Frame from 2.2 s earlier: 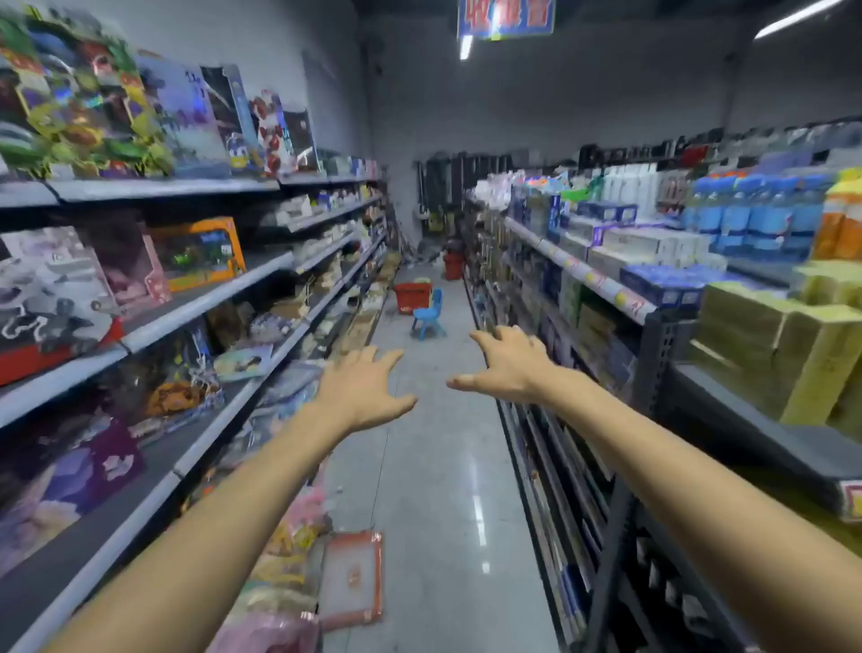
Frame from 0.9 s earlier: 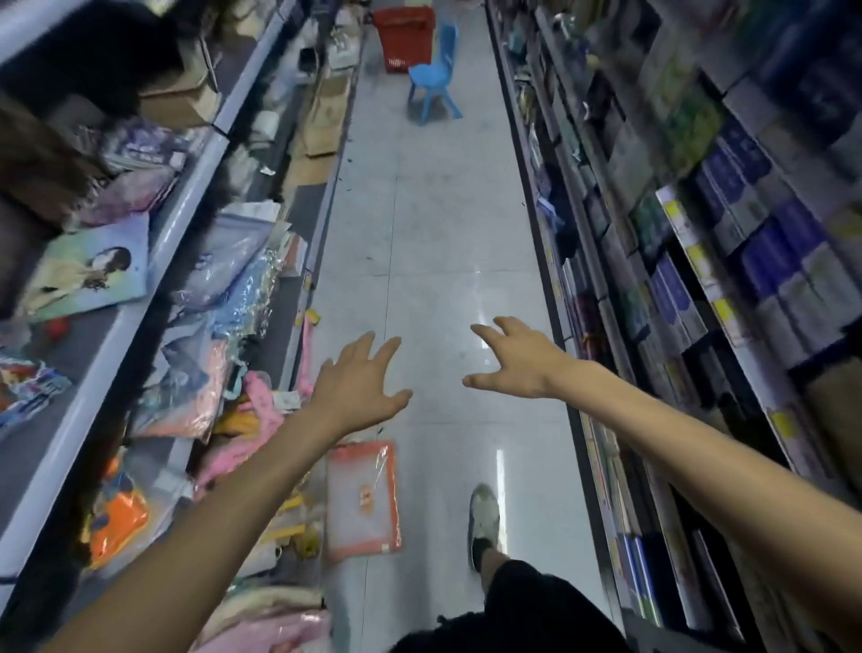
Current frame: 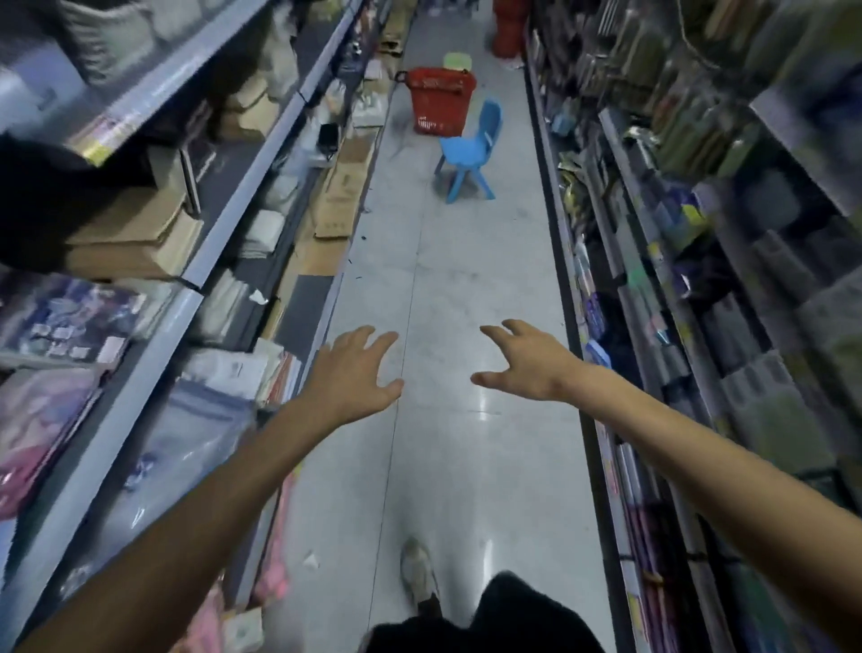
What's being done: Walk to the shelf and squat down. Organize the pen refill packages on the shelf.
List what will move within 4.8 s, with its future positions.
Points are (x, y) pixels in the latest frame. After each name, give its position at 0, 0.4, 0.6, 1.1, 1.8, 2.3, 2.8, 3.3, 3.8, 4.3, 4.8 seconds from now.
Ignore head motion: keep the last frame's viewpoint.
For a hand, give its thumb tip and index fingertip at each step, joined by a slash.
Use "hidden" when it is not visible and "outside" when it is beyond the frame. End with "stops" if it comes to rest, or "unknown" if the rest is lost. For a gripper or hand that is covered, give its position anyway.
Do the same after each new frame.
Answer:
left hand: (404, 380)/(393, 332) (396, 236)/(391, 205) (406, 183)/(400, 160) (411, 107)/(406, 90) (400, 43)/(394, 35) (397, 15)/(383, 16) (378, 8)/(364, 18) (372, 27)/(359, 33) (369, 89)/(355, 83) (390, 82)/(373, 78) (386, 82)/(373, 75)
right hand: (473, 375)/(486, 324) (451, 226)/(464, 200) (451, 163)/(461, 144) (441, 104)/(448, 90) (429, 39)/(430, 28) (421, 14)/(412, 6) (392, 6)/(377, 0) (384, 29)/(365, 28) (371, 84)/(359, 78) (391, 77)/(376, 67) (383, 75)/(371, 66)

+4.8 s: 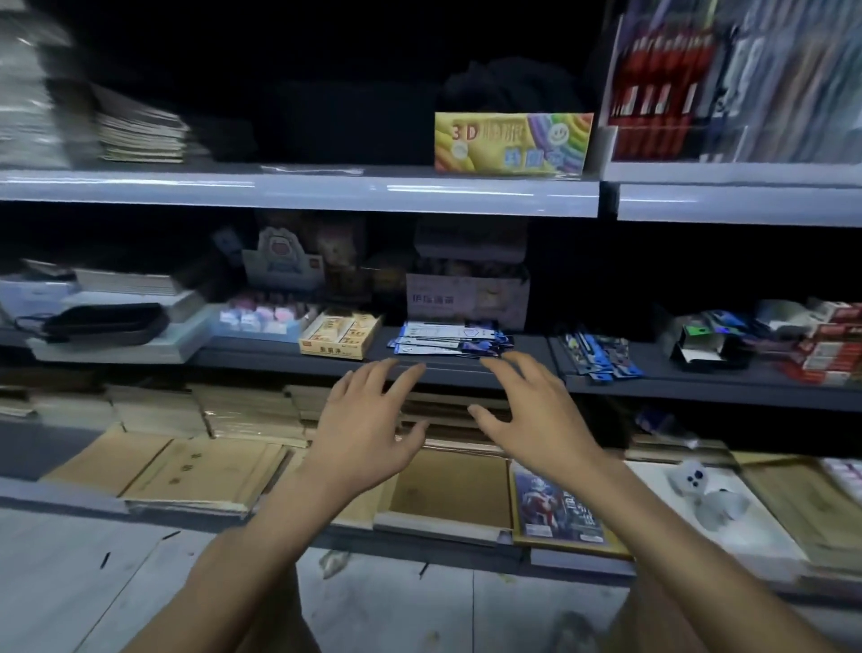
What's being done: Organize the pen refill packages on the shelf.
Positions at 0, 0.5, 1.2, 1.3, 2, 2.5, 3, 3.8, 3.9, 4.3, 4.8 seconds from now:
blue and white pen refill packages: (450, 339) (450, 339) (450, 339) (450, 339) (457, 336) (432, 324) stops
small bunch of pen refill packages: hidden hidden hidden hidden hidden hidden hidden hidden hidden (377, 298) (446, 340)
left hand: (427, 419)/(419, 362) (460, 375)/(452, 336) (472, 380)/(457, 333) (478, 378)/(455, 321) (476, 354)/(448, 321) (454, 353)/(436, 321) (333, 346)/(328, 319) (311, 343)/(311, 323) (312, 340)/(312, 319) (345, 315)/(355, 309) (441, 348)/(452, 361)
right hand: (471, 403)/(485, 351) (492, 375)/(495, 353) (483, 386)/(492, 357) (483, 383)/(494, 356) (477, 375)/(495, 350) (457, 364)/(467, 338) (348, 312)/(353, 297) (344, 306)/(338, 310) (349, 304)/(338, 294) (380, 291)/(373, 296) (445, 329)/(434, 320)

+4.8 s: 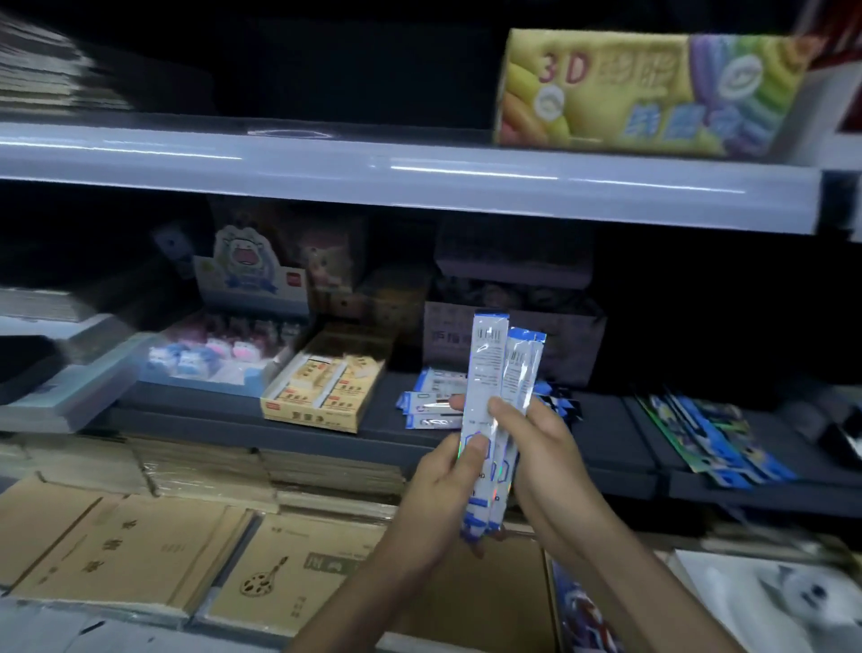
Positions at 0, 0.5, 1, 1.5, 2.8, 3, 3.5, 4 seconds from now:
blue and white pen refill packages: (442, 401) (442, 401) (442, 401) (442, 401) (514, 443) (520, 456) (577, 434) (564, 479)
small bunch of pen refill packages: (494, 420) (545, 455) (533, 536) (579, 536) (608, 506) (621, 501) (604, 481) (596, 484)
left hand: (487, 435)/(501, 453) (534, 509)/(543, 512) (558, 533)/(559, 560) (589, 484)/(596, 526) (517, 491)/(488, 419) (497, 479)/(495, 437) (584, 487)/(544, 446) (584, 509)/(556, 441)
right hand: (495, 403)/(475, 386) (575, 454)/(558, 479) (606, 517)/(581, 496) (544, 526)/(524, 530) (587, 486)/(571, 487) (598, 479)/(581, 471) (593, 471)/(555, 451) (575, 459)/(556, 446)

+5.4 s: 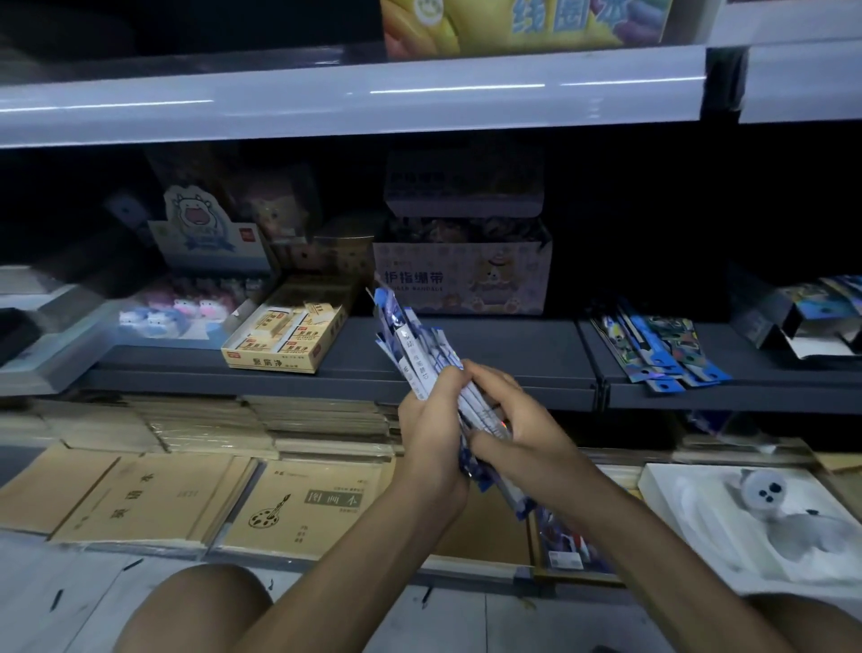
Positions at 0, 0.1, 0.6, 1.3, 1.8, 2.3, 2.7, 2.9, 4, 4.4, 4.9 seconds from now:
blue and white pen refill packages: (444, 390) (445, 388) (467, 243) (450, 262) (456, 261) (456, 257) (450, 241) (467, 251) (481, 276) (478, 297) (443, 332)
left hand: (471, 377)/(480, 377) (466, 368)/(476, 371) (441, 240)/(474, 235) (467, 302)/(453, 292) (467, 298)/(450, 296) (458, 288)/(462, 287) (469, 283)/(448, 282) (484, 320)/(457, 289) (477, 364)/(476, 320) (442, 346)/(438, 335) (418, 365)/(421, 336)
right hand: (470, 439)/(447, 367) (474, 439)/(447, 363) (399, 288)/(439, 235) (419, 287)/(427, 282) (421, 287)/(433, 283) (405, 280)/(435, 269) (418, 269)/(436, 256) (437, 276)/(456, 268) (438, 289)/(433, 278) (448, 330)/(448, 326) (455, 355)/(451, 296)

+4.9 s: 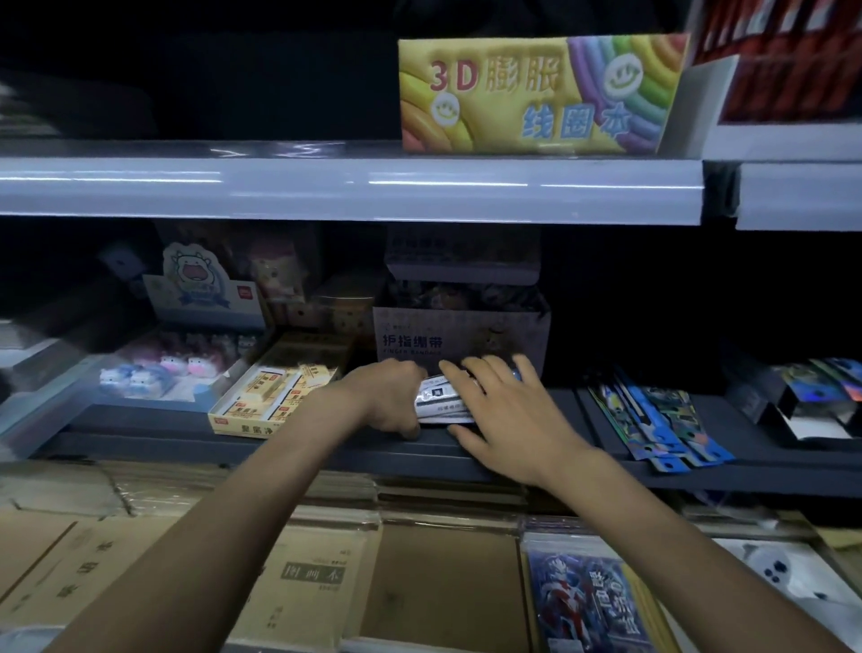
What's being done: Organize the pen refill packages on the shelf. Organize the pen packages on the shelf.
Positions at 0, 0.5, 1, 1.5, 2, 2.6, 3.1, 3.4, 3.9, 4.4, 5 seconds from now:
blue and white pen refill packages: (442, 400) (429, 386) (442, 388) (447, 401) (448, 405) stops
left hand: (415, 434)/(419, 402) (422, 419)/(419, 354) (420, 406)/(423, 380) (439, 432)/(417, 400) (431, 449)/(420, 441) (432, 456)/(421, 457) (512, 458)/(502, 447) (655, 447)/(650, 422) (804, 391)/(796, 382) (813, 390)/(802, 378) (839, 352)/(805, 383)
right hand: (454, 425)/(451, 363) (452, 403)/(452, 366) (461, 415)/(460, 375) (453, 441)/(472, 397) (471, 448)/(482, 440) (485, 462)/(494, 451) (560, 457)/(565, 449) (701, 440)/(700, 432) outside outside outside

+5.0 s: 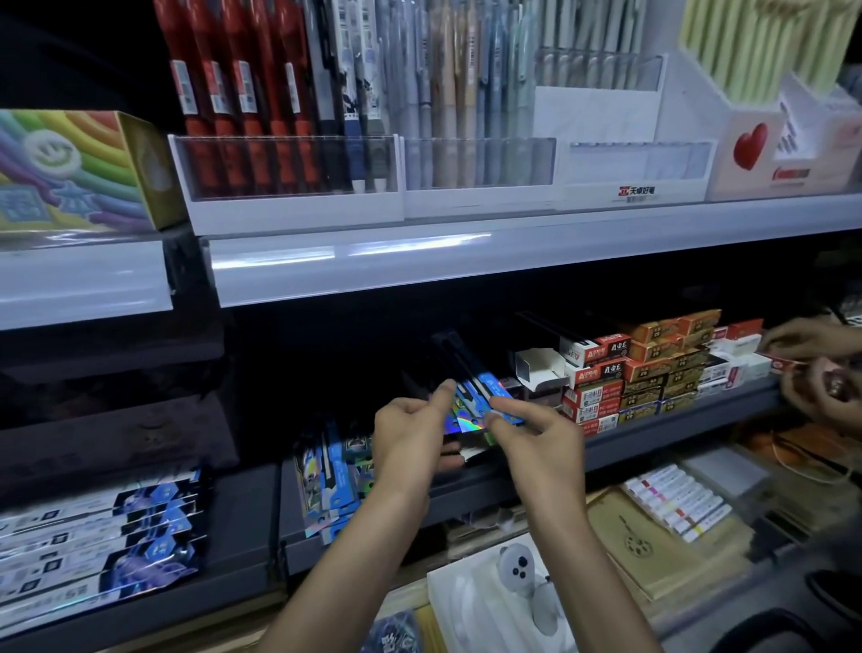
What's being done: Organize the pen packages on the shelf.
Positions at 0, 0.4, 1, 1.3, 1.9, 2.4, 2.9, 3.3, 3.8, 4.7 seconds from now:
blue holographic pen packages: (469, 390) (439, 401) (386, 425) (396, 520) outside (401, 652) (491, 586) (490, 577) (489, 563) (422, 516)
left hand: (453, 378)/(444, 410) (464, 407)/(448, 431) (403, 455)/(391, 446) (394, 575)/(376, 539) outside (411, 651)/outside (412, 449)/(323, 426) (392, 479)/(348, 460) (362, 465)/(333, 448) (339, 522)/(341, 446)
right hand: (485, 415)/(487, 399) (462, 446)/(460, 421) (412, 461)/(426, 475) (370, 483)/(375, 474) (331, 588)/(326, 592) (362, 586)/(362, 591) (454, 532)/(459, 544) (452, 521)/(453, 531) (452, 510)/(447, 520) (396, 459)/(381, 466)

